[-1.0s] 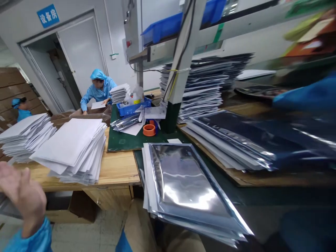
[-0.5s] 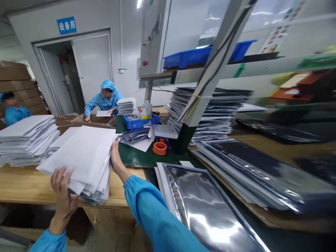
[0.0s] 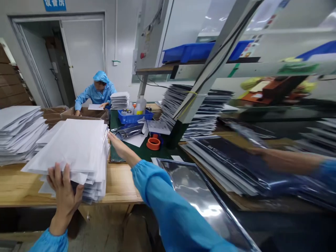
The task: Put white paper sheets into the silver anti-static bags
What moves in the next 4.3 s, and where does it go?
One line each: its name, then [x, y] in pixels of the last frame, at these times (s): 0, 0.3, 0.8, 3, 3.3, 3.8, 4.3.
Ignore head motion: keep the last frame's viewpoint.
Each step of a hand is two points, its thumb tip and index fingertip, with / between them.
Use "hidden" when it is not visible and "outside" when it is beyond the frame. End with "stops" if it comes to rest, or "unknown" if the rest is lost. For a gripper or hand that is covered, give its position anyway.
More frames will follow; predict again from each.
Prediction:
stack of white paper sleeves: [74, 155] [79, 152] stops
silver anti-static bag: [197, 193] [197, 193] [196, 198] outside [220, 242] [229, 234] outside
white paper sleeve: hidden hidden hidden [197, 183] [181, 185] [188, 203] [150, 222]
left hand: [81, 182]/[65, 168] [138, 220]/[139, 210] [174, 211]/[172, 212] [185, 211]/[198, 192] [175, 227]/[167, 230] outside outside/[128, 240]
right hand: [108, 133]/[106, 133] [190, 183]/[189, 187] [275, 250]/outside outside outside outside outside

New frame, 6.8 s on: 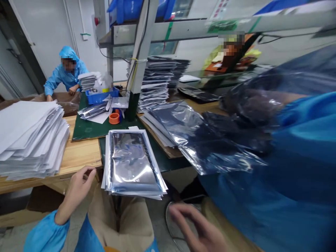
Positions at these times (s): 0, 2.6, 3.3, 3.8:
silver anti-static bag: [132, 160] hidden [146, 189] [143, 192]
white paper sleeve: hidden [127, 151] [114, 158] [110, 166]
left hand: [96, 171]/[97, 171] [118, 182]/[133, 165] [106, 198]/[107, 201] [106, 210]/[107, 214]

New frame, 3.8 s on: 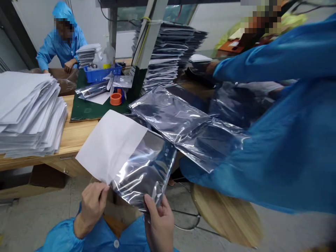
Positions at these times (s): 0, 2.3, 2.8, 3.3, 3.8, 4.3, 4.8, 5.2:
white paper sleeve: [110, 146] hidden outside outside hidden hidden hidden hidden
silver anti-static bag: hidden [135, 145] [135, 145] [135, 145] [135, 145] [138, 134] [134, 123] [143, 128]
white paper sleeve: hidden hidden hidden hidden hidden [112, 141] [107, 121] [115, 128]

